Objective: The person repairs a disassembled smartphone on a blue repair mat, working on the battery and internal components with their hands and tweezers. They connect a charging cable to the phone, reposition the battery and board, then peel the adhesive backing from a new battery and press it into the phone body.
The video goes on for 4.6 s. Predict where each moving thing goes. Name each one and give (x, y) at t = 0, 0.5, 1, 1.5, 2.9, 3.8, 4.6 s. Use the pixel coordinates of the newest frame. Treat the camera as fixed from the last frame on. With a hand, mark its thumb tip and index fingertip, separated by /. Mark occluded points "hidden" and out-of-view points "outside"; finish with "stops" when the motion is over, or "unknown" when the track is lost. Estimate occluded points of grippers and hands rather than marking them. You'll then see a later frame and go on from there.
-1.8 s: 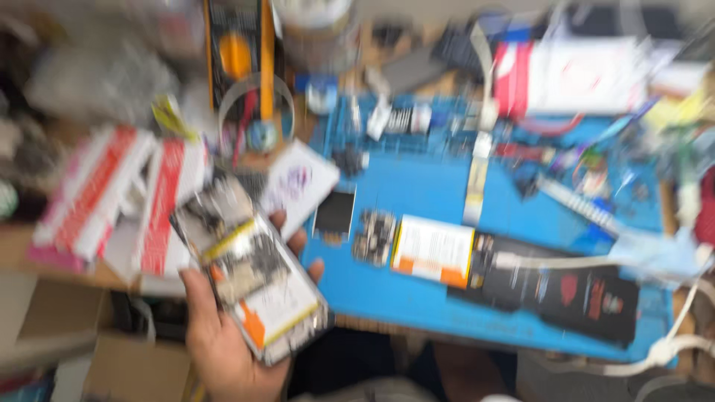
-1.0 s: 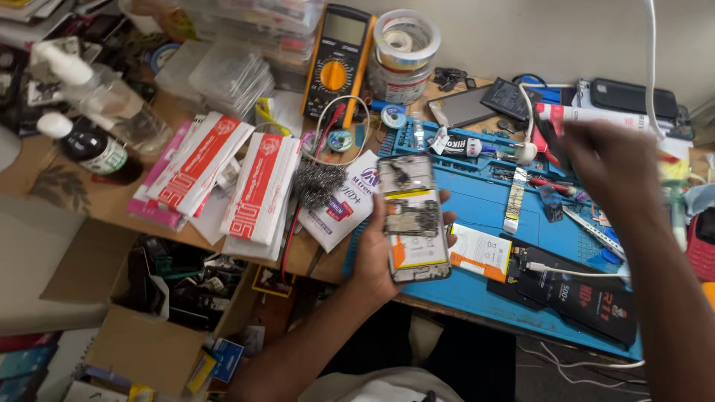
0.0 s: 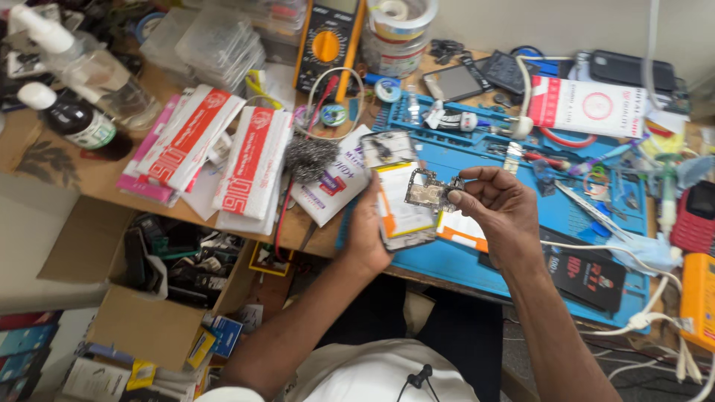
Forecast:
open phone chassis with battery: (399, 190) (327, 145) (339, 163) (361, 178) (367, 166) (396, 209) (449, 92)
notched circuit board with metal shield: (433, 191) (478, 183) (493, 196) (461, 197) (475, 169) (436, 170) (518, 175)
left hand: (371, 171)/(411, 163) (327, 132)/(323, 106) (339, 154)/(327, 116) (416, 227)/(420, 184) (367, 210)/(343, 136) (392, 255)/(373, 181) (441, 138)/(430, 62)
right hand: (452, 197)/(460, 177) (500, 181)/(503, 163) (513, 180)/(510, 166) (471, 177)/(467, 168) (494, 166)/(502, 139) (449, 182)/(459, 153) (536, 191)/(546, 172)

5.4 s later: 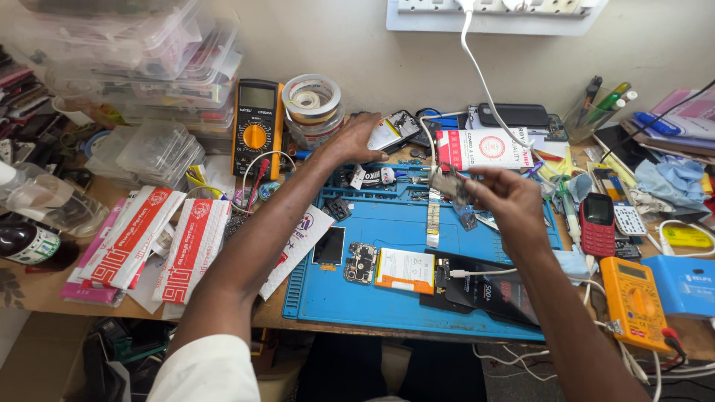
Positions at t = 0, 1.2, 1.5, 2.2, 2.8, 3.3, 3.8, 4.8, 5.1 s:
open phone chassis with battery: (391, 131) (367, 149) stops
notched circuit board with metal shield: (450, 185) (412, 121) hidden hidden hidden hidden hidden hidden hidden
left hand: (390, 154)/(386, 105) (325, 308)/(311, 287) (331, 310)/(324, 283) (368, 314)/(360, 260) (503, 261)/(533, 250) (530, 267)/(553, 266) (372, 297)/(379, 253) (365, 311)/(368, 266) (368, 312)/(369, 259)
right hand: (470, 186)/(470, 170) (400, 115)/(406, 106) (418, 163)/(429, 157) (541, 355)/(549, 341) (579, 380)/(544, 292) (566, 385)/(568, 301) (456, 306)/(467, 278) (431, 305)/(442, 277) (431, 304)/(442, 277)

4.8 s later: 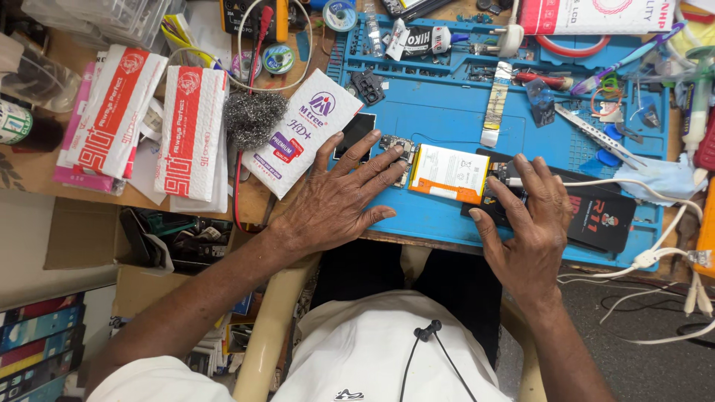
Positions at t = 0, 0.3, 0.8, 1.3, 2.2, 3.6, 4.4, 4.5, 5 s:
white charging cable: (587, 183) (587, 183) (587, 183) (587, 183) (587, 183) (641, 195) (618, 189) (619, 190) (688, 175)
left hand: (393, 215)/(401, 164) (397, 217)/(403, 156) (401, 217)/(402, 153) (399, 214)/(397, 155) (390, 214)/(391, 157) (452, 214)/(466, 170) (497, 198)/(505, 173) (498, 198)/(506, 171) (500, 203)/(511, 168)
right hand: (471, 213)/(490, 182) (471, 212)/(491, 183) (472, 211)/(491, 183) (429, 151)/(412, 131) (413, 149)/(394, 121) (516, 201)/(512, 180) (515, 202)/(514, 183) (515, 202)/(514, 184) (580, 174)/(583, 163)

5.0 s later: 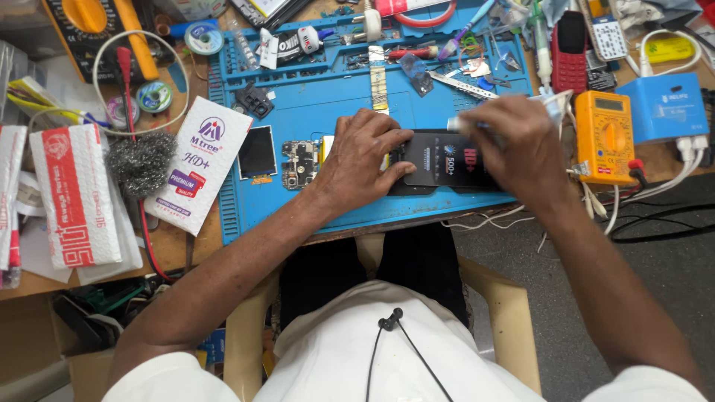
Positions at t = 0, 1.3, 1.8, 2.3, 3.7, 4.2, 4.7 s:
white and orange phone battery: (328, 152) (355, 73) (376, 79) stops
white charging cable: (547, 100) (490, 89) stops
left hand: (412, 171)/(410, 137) (321, 136)/(310, 89) (310, 192)/(305, 162) (307, 191)/(303, 165) (373, 173)/(380, 139) (389, 155)/(393, 132) (393, 151)/(393, 141)
right hand: (468, 125)/(467, 115) (389, 71)/(379, 65) (339, 154)/(312, 142) (339, 151)/(303, 151) (465, 198)/(444, 140) (436, 156)/(434, 136) (409, 151)/(405, 139)

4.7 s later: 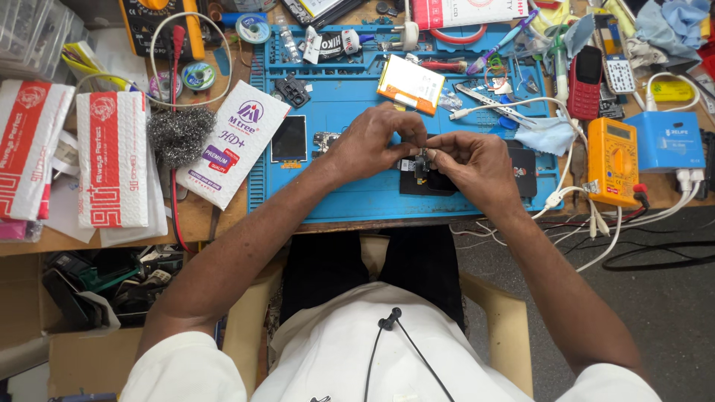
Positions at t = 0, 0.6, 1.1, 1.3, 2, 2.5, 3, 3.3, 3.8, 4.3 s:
replacement phone screen with printed black film: (480, 170) (480, 170) (480, 170) (480, 170) (480, 170) (480, 170) (474, 172) (486, 165) (454, 149) (449, 145)
left hand: (417, 153)/(419, 144) (416, 154)/(420, 148) (418, 146)/(421, 146) (416, 146)/(419, 149) (411, 147)/(418, 148) (405, 150)/(420, 144) (401, 172)/(404, 148) (418, 172)/(421, 128) (437, 140)/(444, 94) (406, 195)/(435, 183)
right hand: (432, 155)/(428, 144) (432, 153)/(432, 140) (429, 152)/(433, 139) (429, 153)/(435, 139) (429, 153)/(436, 135) (431, 150)/(437, 129) (471, 204)/(456, 151) (480, 200)/(480, 132) (436, 180)/(501, 121) (451, 190)/(462, 146)

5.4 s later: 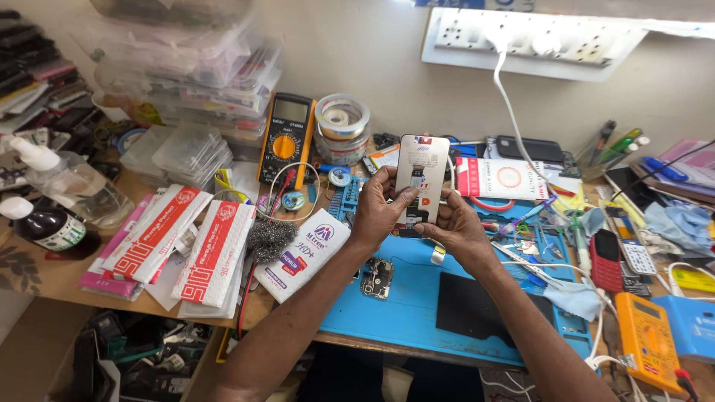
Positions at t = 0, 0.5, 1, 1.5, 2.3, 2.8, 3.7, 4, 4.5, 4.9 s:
replacement phone screen with printed black film: (420, 184) (419, 196) (416, 200) (419, 213) (417, 216) stops
left hand: (418, 191)/(412, 179) (417, 204)/(412, 187) (416, 207)/(410, 190) (419, 212)/(412, 198) stops
right hand: (419, 226)/(424, 196) (419, 239)/(424, 206) (417, 241)/(424, 212) (417, 242)/(424, 217) stops

